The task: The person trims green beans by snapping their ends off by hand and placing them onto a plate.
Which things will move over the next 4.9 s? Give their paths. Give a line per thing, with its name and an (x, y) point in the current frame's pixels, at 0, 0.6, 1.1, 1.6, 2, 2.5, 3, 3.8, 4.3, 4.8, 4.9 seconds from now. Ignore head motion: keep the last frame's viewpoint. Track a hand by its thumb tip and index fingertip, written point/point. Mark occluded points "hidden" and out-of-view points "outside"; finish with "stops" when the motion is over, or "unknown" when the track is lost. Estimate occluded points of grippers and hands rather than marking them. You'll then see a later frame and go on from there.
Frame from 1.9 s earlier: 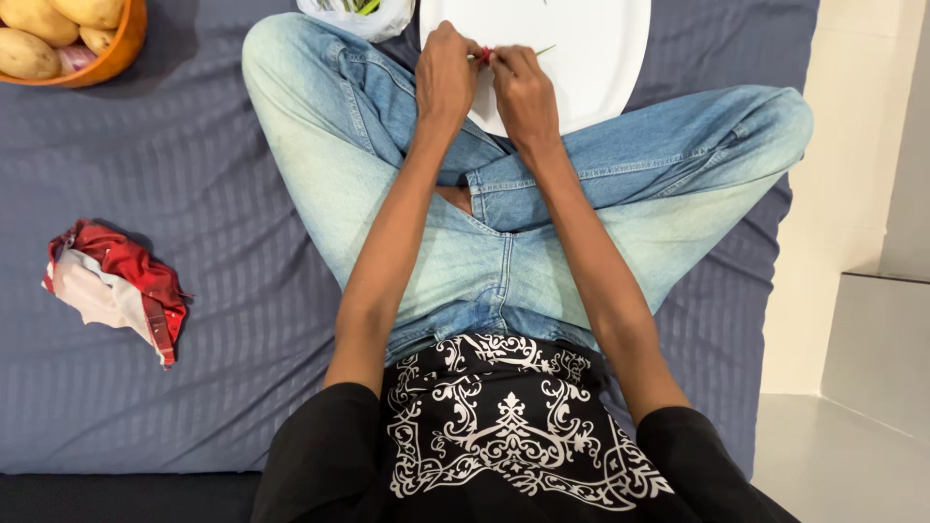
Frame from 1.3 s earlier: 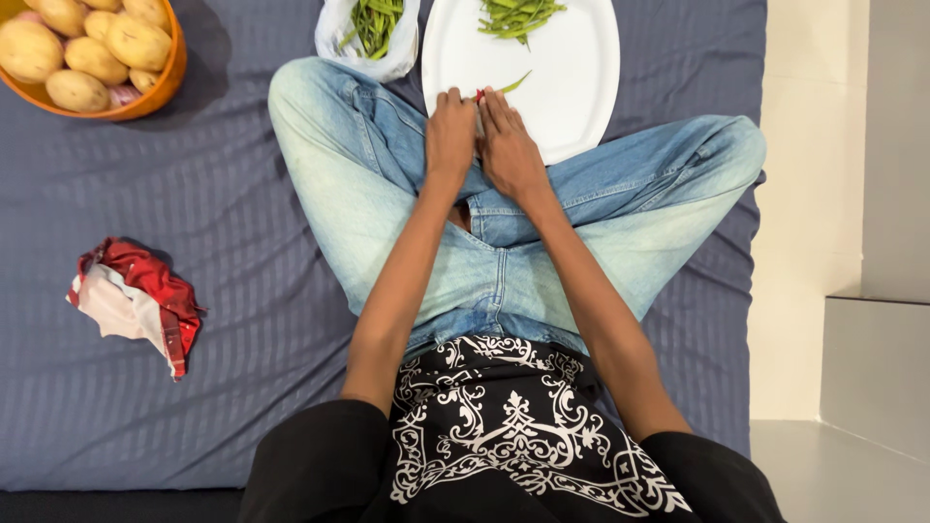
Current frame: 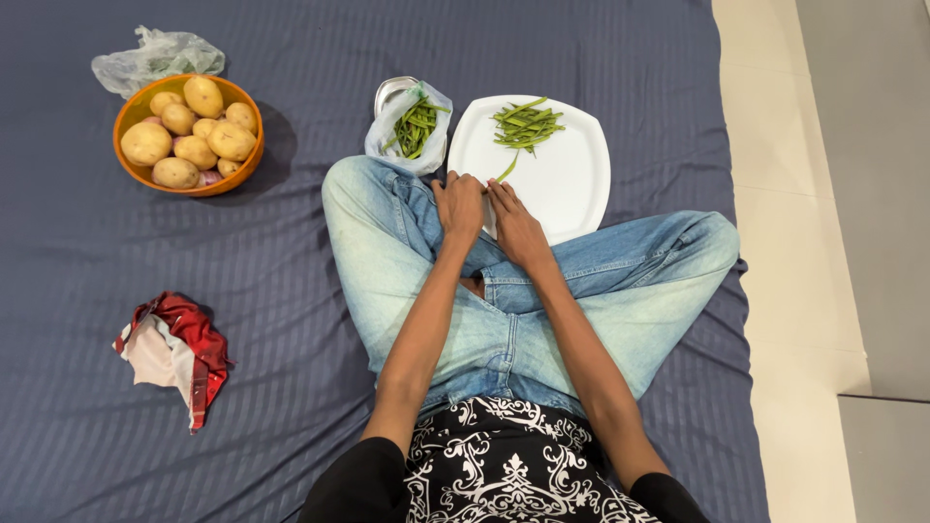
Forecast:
single green bean: (504, 174) (511, 183) (513, 205) (516, 198) (512, 200) (515, 202) (515, 200) (522, 198) stops
small red cloth scrap: (491, 183) hidden hidden hidden hidden (532, 196) (527, 193) hidden hidden hidden hidden
left hand: (475, 188)/(479, 193) (480, 192)/(488, 194) (487, 193)/(492, 197) (486, 199)/(489, 199) (488, 199)/(490, 201) (488, 203)/(491, 203) (490, 203)/(493, 204) (487, 205)/(493, 204) (490, 204)/(494, 202) stops
right hand: (503, 218)/(491, 187) (516, 211)/(503, 189) (509, 207)/(500, 191) (505, 209)/(498, 195) (525, 211)/(519, 193) (492, 231)/(532, 197) (498, 229)/(525, 195) (516, 223)/(512, 194) (502, 214)/(509, 193) (511, 224)/(504, 198) (510, 225)/(504, 197)

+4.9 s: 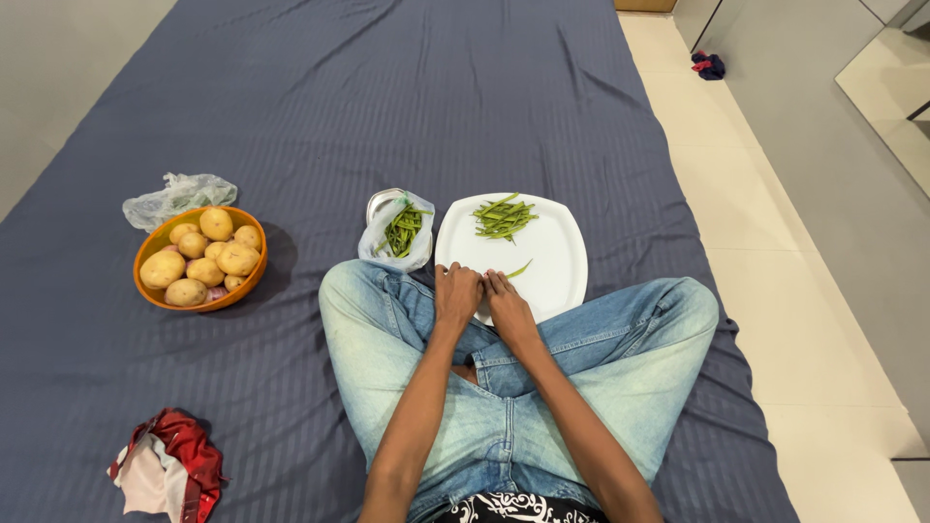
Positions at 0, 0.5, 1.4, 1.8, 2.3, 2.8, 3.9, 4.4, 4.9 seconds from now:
right hand: (498, 301)/(488, 276) (509, 295)/(502, 270) (523, 278)/(520, 267) (498, 292)/(488, 279) (494, 298)/(481, 281) (497, 294)/(486, 283) (512, 284)/(505, 271) (521, 279)/(514, 266) (516, 283)/(505, 272)

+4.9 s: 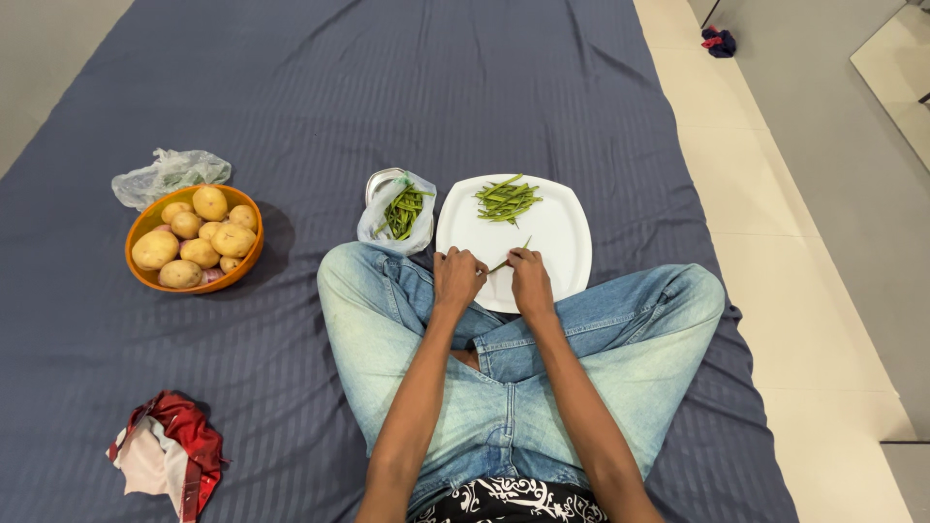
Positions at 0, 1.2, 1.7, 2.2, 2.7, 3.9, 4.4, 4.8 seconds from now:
right hand: (520, 268)/(509, 257) (527, 266)/(518, 255) (519, 271)/(508, 262) (504, 277)/(491, 266) (497, 279)/(484, 267) (478, 291)/(487, 264) (479, 290)/(500, 257) (497, 277)/(519, 247)

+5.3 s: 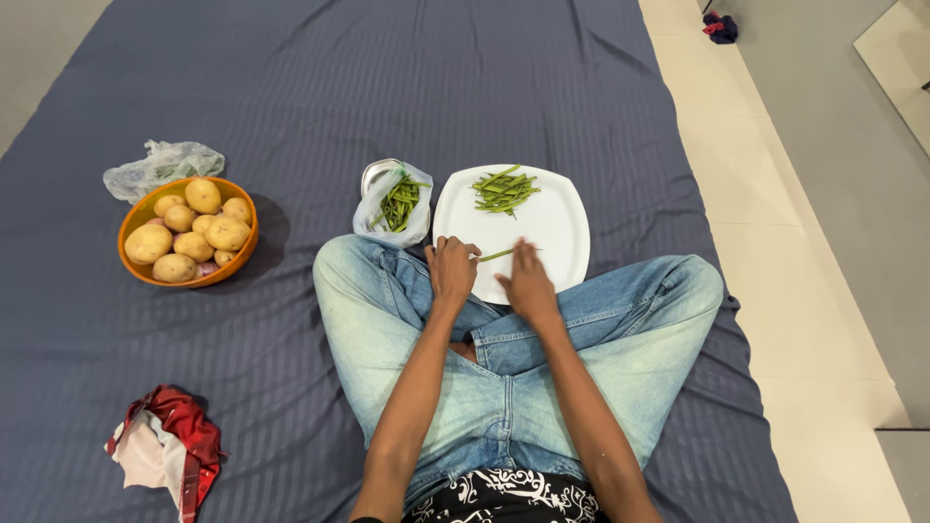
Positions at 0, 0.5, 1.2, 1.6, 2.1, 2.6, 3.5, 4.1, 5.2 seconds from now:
right hand: (497, 274)/(520, 241) (480, 283)/(488, 254) (498, 270)/(513, 242) (491, 285)/(488, 258) (493, 284)/(485, 261) (507, 279)/(494, 254) (504, 280)/(491, 261) (506, 284)/(492, 257) (496, 276)/(514, 247)

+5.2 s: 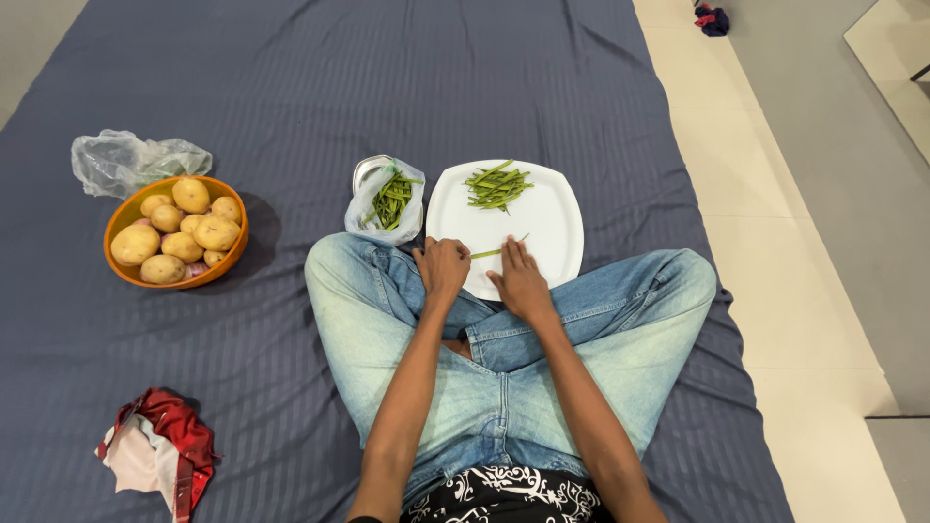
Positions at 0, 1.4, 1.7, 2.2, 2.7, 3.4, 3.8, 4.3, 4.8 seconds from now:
single green bean: (491, 253) (488, 254) (482, 243) (491, 241) (511, 249) (496, 256) stops
small red cloth scrap: hidden hidden hidden (512, 252) (540, 234) (505, 247) (500, 246) hidden hidden
left hand: (465, 256)/(465, 255) (464, 258)/(467, 259) (463, 258)/(465, 257) (480, 265)/(474, 259) (488, 259)/(491, 257) (474, 259)/(476, 259) (471, 259)/(472, 259) stops
right hand: (489, 272)/(507, 243) (478, 277)/(500, 245) (478, 277)/(489, 244) (518, 264)/(514, 247) (546, 240)/(545, 224) (507, 268)/(508, 241) (479, 280)/(494, 247) (470, 290)/(479, 257) (474, 284)/(487, 253)

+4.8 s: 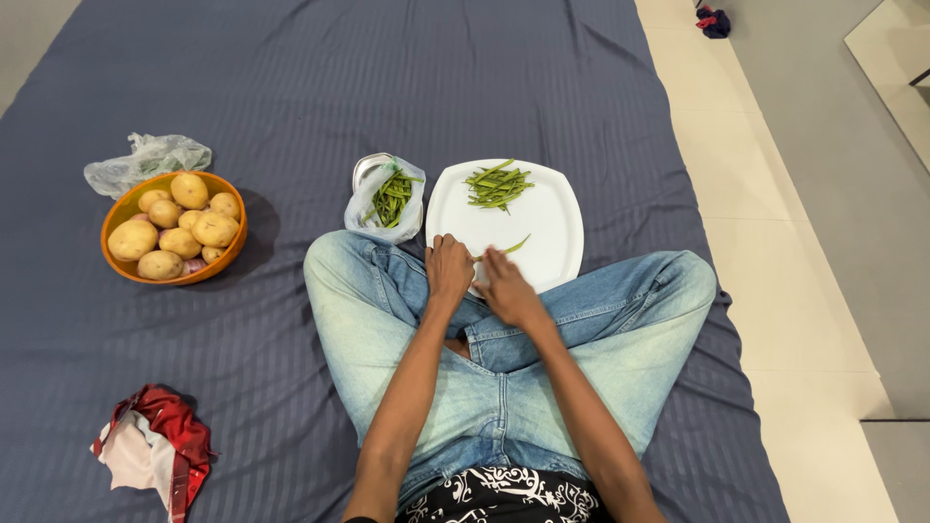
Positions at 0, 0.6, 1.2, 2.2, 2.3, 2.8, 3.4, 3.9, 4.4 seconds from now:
left hand: (470, 258)/(467, 259) (472, 257)/(472, 256) (472, 260)/(472, 258) (481, 201)/(480, 186) (494, 237)/(490, 227) (505, 266)/(501, 263) (506, 258)/(497, 247) (401, 211)/(398, 196) (410, 216)/(383, 199)
right hand: (475, 284)/(488, 252) (487, 273)/(506, 244) (505, 269)/(511, 242) (520, 270)/(521, 249) (524, 272)/(523, 245) (523, 259)/(515, 256) (511, 257)/(509, 245) (524, 261)/(516, 254) (525, 266)/(515, 257)

